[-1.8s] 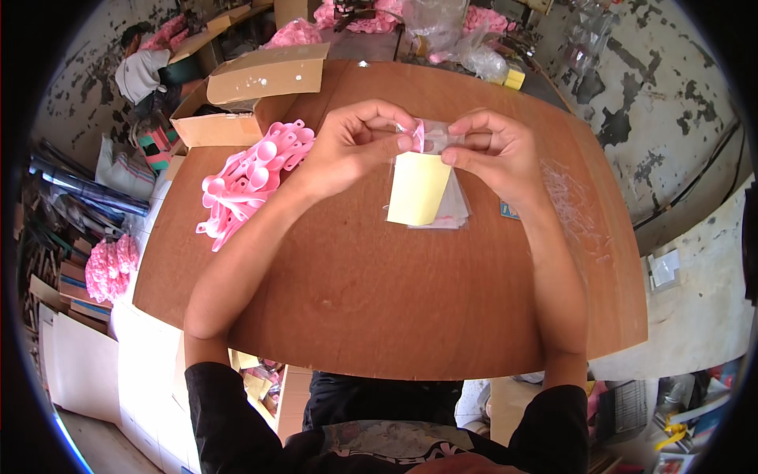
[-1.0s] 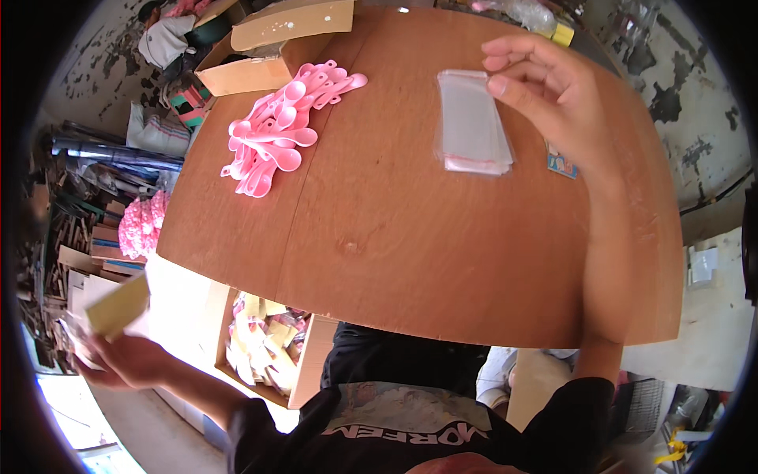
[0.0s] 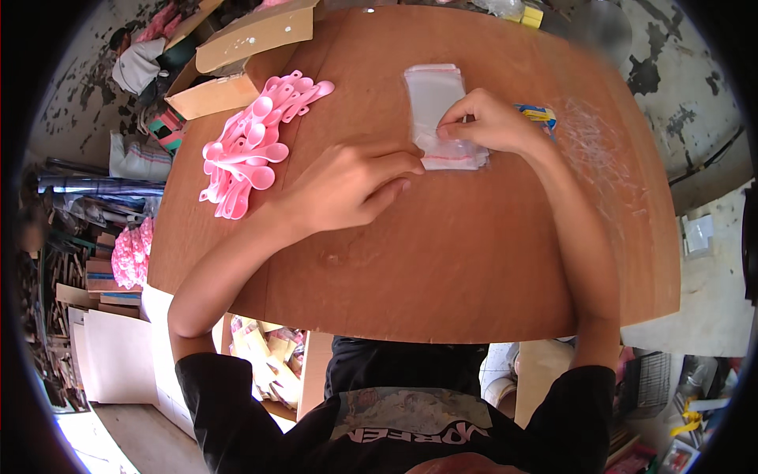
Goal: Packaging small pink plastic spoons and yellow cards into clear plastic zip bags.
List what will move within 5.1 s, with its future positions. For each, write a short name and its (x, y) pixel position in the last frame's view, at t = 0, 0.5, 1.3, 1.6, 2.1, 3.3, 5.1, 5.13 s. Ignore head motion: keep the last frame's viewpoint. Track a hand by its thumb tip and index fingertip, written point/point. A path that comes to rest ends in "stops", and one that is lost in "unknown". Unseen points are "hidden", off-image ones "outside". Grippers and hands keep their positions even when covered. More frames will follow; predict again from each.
clear plastic bag: (441, 118) (462, 111) (462, 83) (450, 87) (451, 60) (424, 114) (402, 30) (418, 30)
yellow card with blue printed front: (538, 120) (538, 120) (541, 128) (551, 107) (482, 28) (425, 139) (381, 87) (390, 88)
left hand: (400, 187)/(414, 173) (455, 103)/(463, 52) (460, 68)/(446, 27) (453, 73)/(443, 40) (455, 66)/(444, 33) (468, 82)/(469, 57) (426, 50)/(425, 22) (435, 55)/(434, 27)
right hand: (449, 135)/(447, 131) (489, 106)/(486, 105) (549, 156)/(547, 144) (578, 107)/(577, 102) (526, 13)/(522, 10) (465, 103)/(461, 103) (545, 7)/outside (551, 8)/outside

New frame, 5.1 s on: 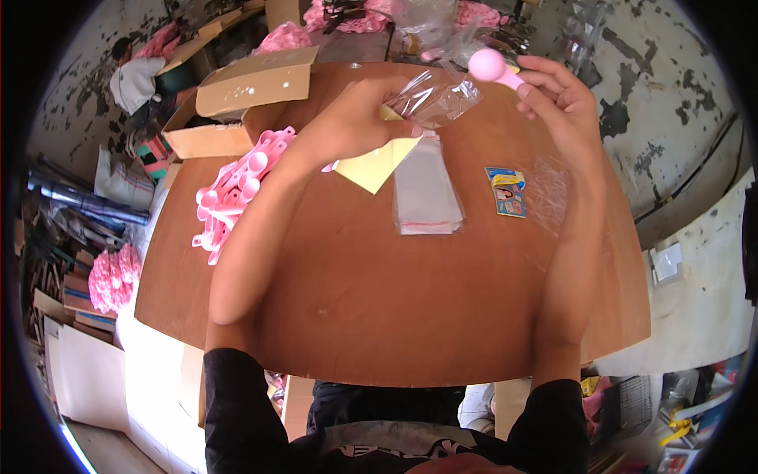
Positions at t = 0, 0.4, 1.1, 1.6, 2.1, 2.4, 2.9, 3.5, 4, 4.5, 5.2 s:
clear plastic bag: (411, 121) (413, 146) (440, 152) (471, 148) (449, 167) (454, 167) (448, 168) (467, 160) (457, 150) (441, 148) (445, 129)
yellow card with blue printed front: (378, 160) (383, 174) (423, 181) (466, 170) (437, 196) (442, 193) (437, 192) (454, 194) (441, 177) (431, 170) (436, 151)
small pink plastic spoon: (502, 73) (468, 124) (452, 132) (473, 156) (458, 171) (463, 173) (462, 172) (473, 168) (466, 155) (458, 145) (452, 123)
thin clear adhesive backing strip: hidden hidden hidden hidden hidden hidden (462, 119) (530, 102) (593, 181) hidden hidden
left hand: (420, 131)/(420, 101) (433, 154)/(442, 117) (455, 135)/(459, 123) (462, 131)/(458, 105) (450, 112)/(456, 114) (452, 107)/(460, 112) (453, 127)/(462, 115) (446, 122)/(458, 97) (451, 105)/(456, 80) (442, 104)/(444, 74) (456, 149)/(458, 105)
right hand: (526, 83)/(525, 58) (502, 127)/(481, 99) (476, 92)/(482, 75) (477, 112)/(479, 94) (474, 114)/(471, 107) (481, 109)/(476, 101) (474, 117)/(482, 115) (584, 87)/(574, 72) (594, 173)/(597, 168) (469, 96)/(464, 92) (472, 76)/(471, 75)

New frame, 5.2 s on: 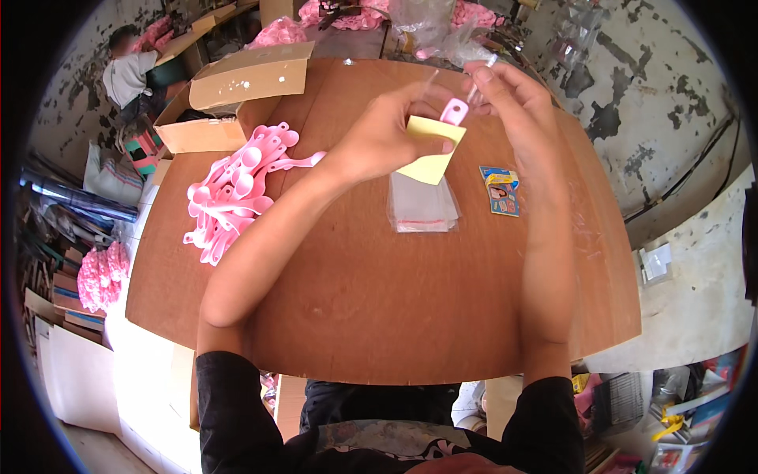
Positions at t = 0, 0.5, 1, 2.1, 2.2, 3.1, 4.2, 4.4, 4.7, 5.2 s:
clear plastic bag: (441, 128) (437, 121) (437, 122) (422, 137) (421, 141) (421, 139) hidden hidden hidden hidden
left hand: (450, 148)/(453, 104) (436, 95)/(435, 77) (411, 77)/(420, 77) (402, 78)/(409, 70) (398, 83)/(409, 71) (398, 85)/(405, 64) (275, 412)/(281, 401) (317, 426)/(318, 409) (366, 271)/(376, 259) (390, 189)/(401, 160)
right hand: (470, 77)/(468, 75) (462, 88)/(454, 86) (463, 87)/(456, 84) (469, 91)/(456, 83) (470, 94)/(457, 87) (455, 126)/(458, 102) (421, 193)/(423, 182) (424, 197)/(427, 186) (427, 190)/(424, 186) (437, 177)/(435, 175)

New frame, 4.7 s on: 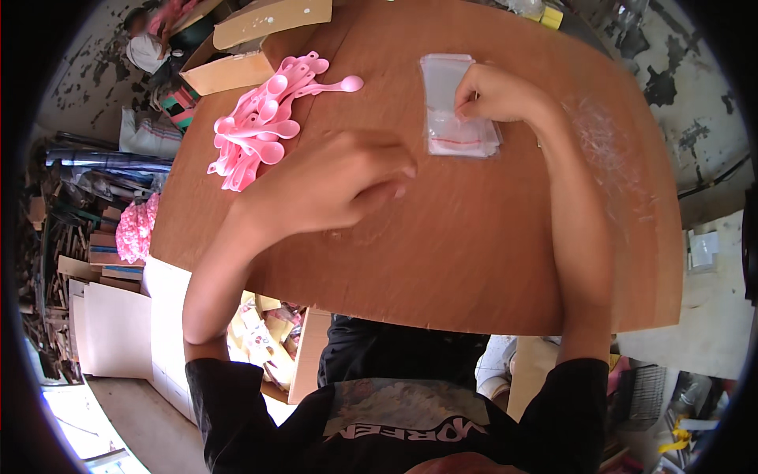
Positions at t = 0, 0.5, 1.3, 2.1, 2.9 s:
clear plastic bag: (456, 104) (441, 89) (376, 120) (339, 151) (330, 173)
yellow card with blue printed front: (550, 126) (550, 126) (548, 126) (474, 81) (447, 117)
left hand: (389, 190)/(400, 176) (422, 105)/(432, 73) (415, 110)/(416, 87) (425, 124)/(431, 99) (434, 130)/(445, 107)
right hand: (467, 115)/(464, 111) (474, 94)/(472, 93) (560, 155)/(558, 145) (527, 71)/(526, 72) (487, 89)/(484, 87)

